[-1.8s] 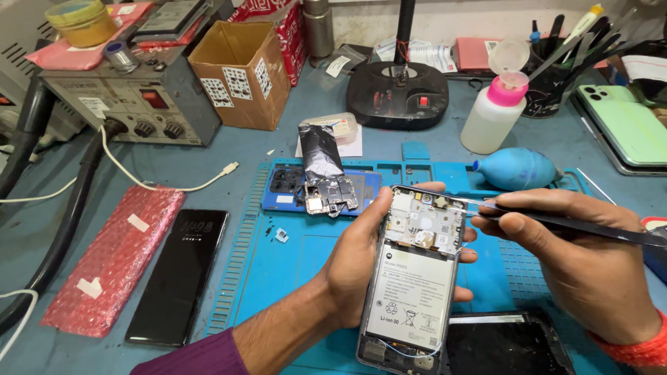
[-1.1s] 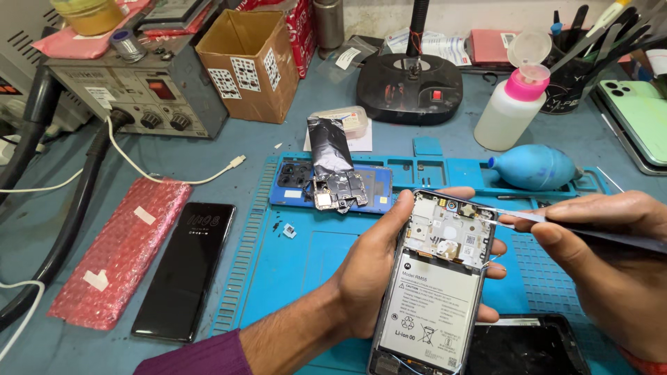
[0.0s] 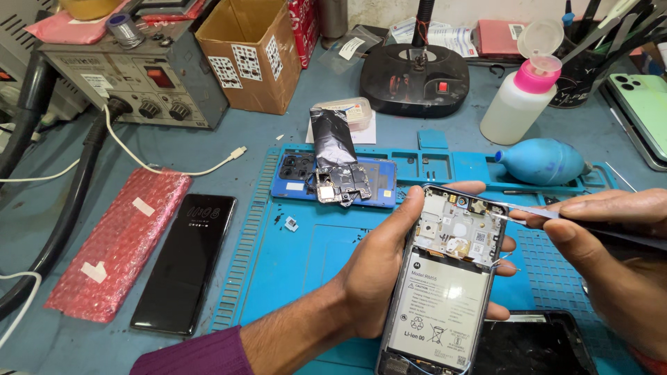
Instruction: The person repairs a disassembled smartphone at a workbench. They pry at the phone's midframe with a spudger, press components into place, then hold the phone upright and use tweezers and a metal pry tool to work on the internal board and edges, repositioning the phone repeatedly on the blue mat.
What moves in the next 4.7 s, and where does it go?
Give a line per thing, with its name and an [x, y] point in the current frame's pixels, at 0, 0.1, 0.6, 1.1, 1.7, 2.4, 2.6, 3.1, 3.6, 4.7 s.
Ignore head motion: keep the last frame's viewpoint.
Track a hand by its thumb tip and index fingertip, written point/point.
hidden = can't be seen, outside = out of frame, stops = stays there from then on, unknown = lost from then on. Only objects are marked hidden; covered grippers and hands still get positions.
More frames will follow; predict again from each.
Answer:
opened smartphone with white battery: [444, 289] [447, 290] [459, 294] [456, 291] [464, 295] [462, 296] [462, 296] [462, 296] [459, 298] [466, 297]
black metal tweezers: [584, 227] [590, 229] [591, 246] [595, 240] [587, 254] [584, 271] [587, 271] [586, 272] [586, 262] [587, 255]
left hand: [412, 182]/[487, 188] [412, 183]/[486, 188] [411, 190]/[487, 189] [413, 186]/[490, 188] [412, 197]/[479, 188] [402, 193]/[475, 186] [402, 194]/[473, 184] [401, 195]/[473, 185] [402, 192]/[472, 187] [409, 202]/[476, 189]
right hand: [550, 221]/[545, 215] [547, 222]/[541, 215] [541, 233]/[535, 220] [556, 232]/[549, 224] [538, 241]/[541, 228] [532, 251]/[552, 232] [530, 248]/[551, 232] [531, 252]/[550, 234] [536, 241]/[542, 230] [540, 238]/[543, 227]

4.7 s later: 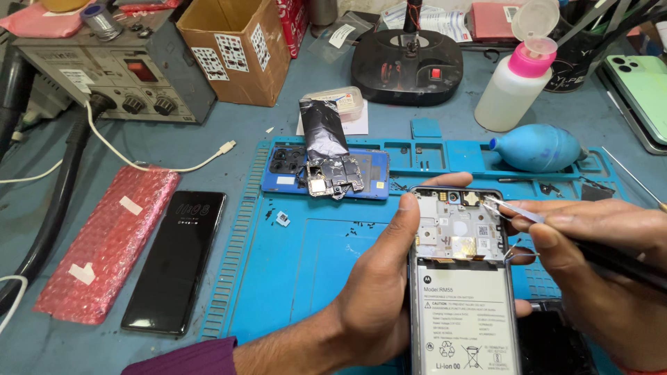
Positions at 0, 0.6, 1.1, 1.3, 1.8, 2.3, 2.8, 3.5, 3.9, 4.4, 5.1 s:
opened smartphone with white battery: [462, 289] [467, 287] [465, 287] [463, 287] [458, 285] [455, 284] [453, 284] [451, 290] [458, 292] [457, 290] [430, 278]
black metal tweezers: [584, 243] [583, 258] [584, 251] [583, 248] [586, 239] [585, 249] [588, 243] [577, 223] [551, 216] [551, 218] [528, 228]
left hand: [403, 194]/[471, 179] [403, 189]/[475, 176] [405, 186]/[478, 176] [405, 186]/[480, 176] [404, 181]/[485, 177] [403, 180]/[488, 180] [401, 178]/[488, 180] [408, 187]/[478, 191] [424, 191]/[507, 209] [415, 193]/[474, 195] [385, 183]/[430, 179]
right hand: [536, 227]/[539, 215] [541, 237]/[558, 222] [545, 238]/[555, 220] [545, 233]/[557, 217] [557, 236]/[574, 218] [556, 244]/[571, 230] [558, 241]/[570, 223] [559, 221]/[536, 225] [548, 213]/[531, 217] [548, 218]/[531, 219] [507, 206]/[516, 206]

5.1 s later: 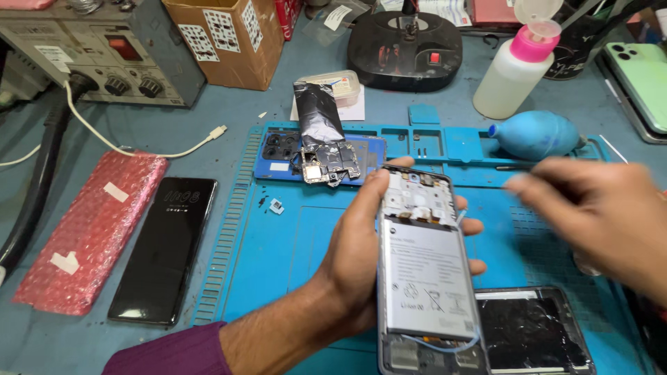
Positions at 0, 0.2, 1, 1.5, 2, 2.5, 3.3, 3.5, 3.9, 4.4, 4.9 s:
opened smartphone with white battery: [425, 267] [415, 261] [406, 243] [409, 255] [406, 256] [421, 265] [429, 272] [429, 272] [427, 271] [425, 270] [421, 271]
black metal tweezers: [523, 217] [517, 219] [602, 88] outside [648, 9] [565, 100] [538, 149] [538, 149] [540, 153] [542, 161] [638, 54]
left hand: [381, 170]/[427, 167] [374, 167]/[415, 161] [365, 149]/[408, 138] [377, 156]/[419, 150] [375, 158]/[419, 151] [388, 171]/[453, 189] [396, 177]/[469, 209] stops
right hand: [502, 195]/[511, 195] [490, 231]/[515, 229] [517, 214]/[530, 216] outside [618, 8]/[608, 14] [553, 112]/[551, 106] [502, 170]/[510, 156] [502, 173]/[510, 155] [507, 176]/[515, 159] [499, 186]/[507, 166] [621, 63]/[597, 60]

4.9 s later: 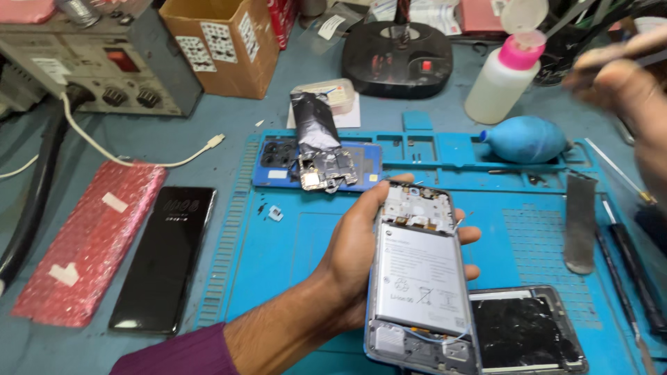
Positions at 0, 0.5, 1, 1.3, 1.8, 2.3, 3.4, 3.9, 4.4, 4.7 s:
black metal tweezers: [620, 60] [623, 18] [614, 43] [549, 139] [531, 161] [532, 166] [544, 158] [640, 24] [626, 14] [619, 45]
left hand: [389, 182]/[461, 213] [381, 182]/[455, 213] [384, 181]/[452, 207] [384, 181]/[455, 208] [386, 180]/[460, 210] [387, 180]/[455, 203] [388, 178]/[460, 207] [384, 183]/[442, 199] [384, 180]/[448, 202] [393, 180]/[459, 207]
right hand: [604, 69]/[582, 66] [613, 19]/[624, 14] [589, 38]/[590, 42] [520, 155]/[531, 140] [492, 183]/[504, 161] [490, 193]/[500, 168] [503, 178]/[515, 156] [641, 26]/[630, 13] [602, 17]/[604, 18] [600, 40]/[608, 31]

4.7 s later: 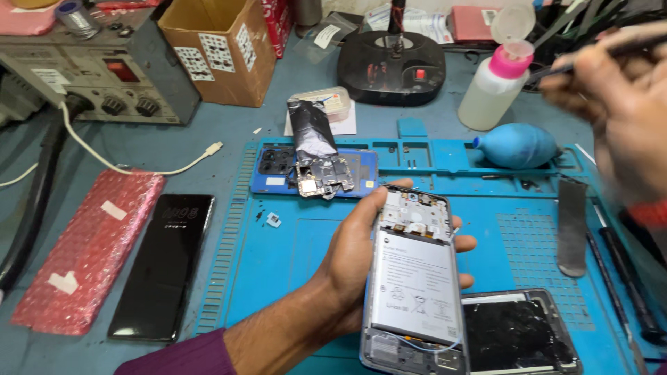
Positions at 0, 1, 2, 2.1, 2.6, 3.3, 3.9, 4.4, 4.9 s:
black metal tweezers: [604, 54] [534, 184] [533, 186] [533, 187] [535, 184] [534, 184] [561, 181] [574, 185] [557, 197]
left hand: [388, 185]/[454, 212] [386, 188]/[455, 213] [385, 188]/[456, 215] [385, 187]/[455, 214] [385, 187]/[454, 215] [385, 188]/[453, 216] [394, 185]/[469, 221] [395, 192]/[440, 195] [390, 197]/[436, 195]
right hand: [586, 49]/[594, 40] [493, 203]/[504, 186] [491, 207]/[502, 185] [492, 208]/[502, 185] [496, 204]/[507, 184] [494, 203]/[504, 183] [542, 169]/[543, 172] [565, 172]/[549, 174] [535, 188]/[523, 182]

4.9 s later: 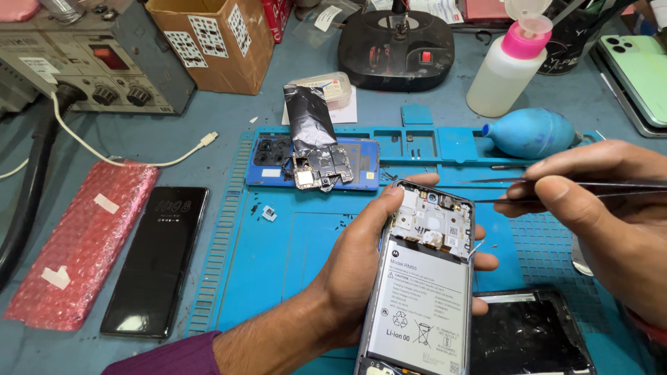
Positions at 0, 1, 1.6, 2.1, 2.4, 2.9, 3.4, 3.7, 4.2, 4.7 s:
opened smartphone with white battery: [421, 281] [417, 272] [422, 282] [426, 284] [424, 290] [420, 290] [420, 291] [426, 291] stops
black metal tweezers: [573, 189] [561, 204] [563, 222] [548, 228] [539, 251] [533, 271] [530, 272] [538, 255] [532, 270] [530, 273]
left hand: [393, 189]/[442, 187] [378, 193]/[434, 182] [376, 201]/[442, 198] [399, 201]/[473, 217] [410, 213]/[434, 208] [409, 211]/[421, 204] [407, 211]/[419, 204] [415, 211]/[425, 204] stops
right hand: [550, 180]/[537, 173] [521, 202]/[503, 190] [508, 219]/[493, 206] [507, 224]/[490, 206] [494, 240]/[479, 217] [494, 276]/[469, 235] [485, 269]/[465, 232] [489, 246]/[481, 224] [491, 269]/[474, 232] [484, 272]/[473, 235]

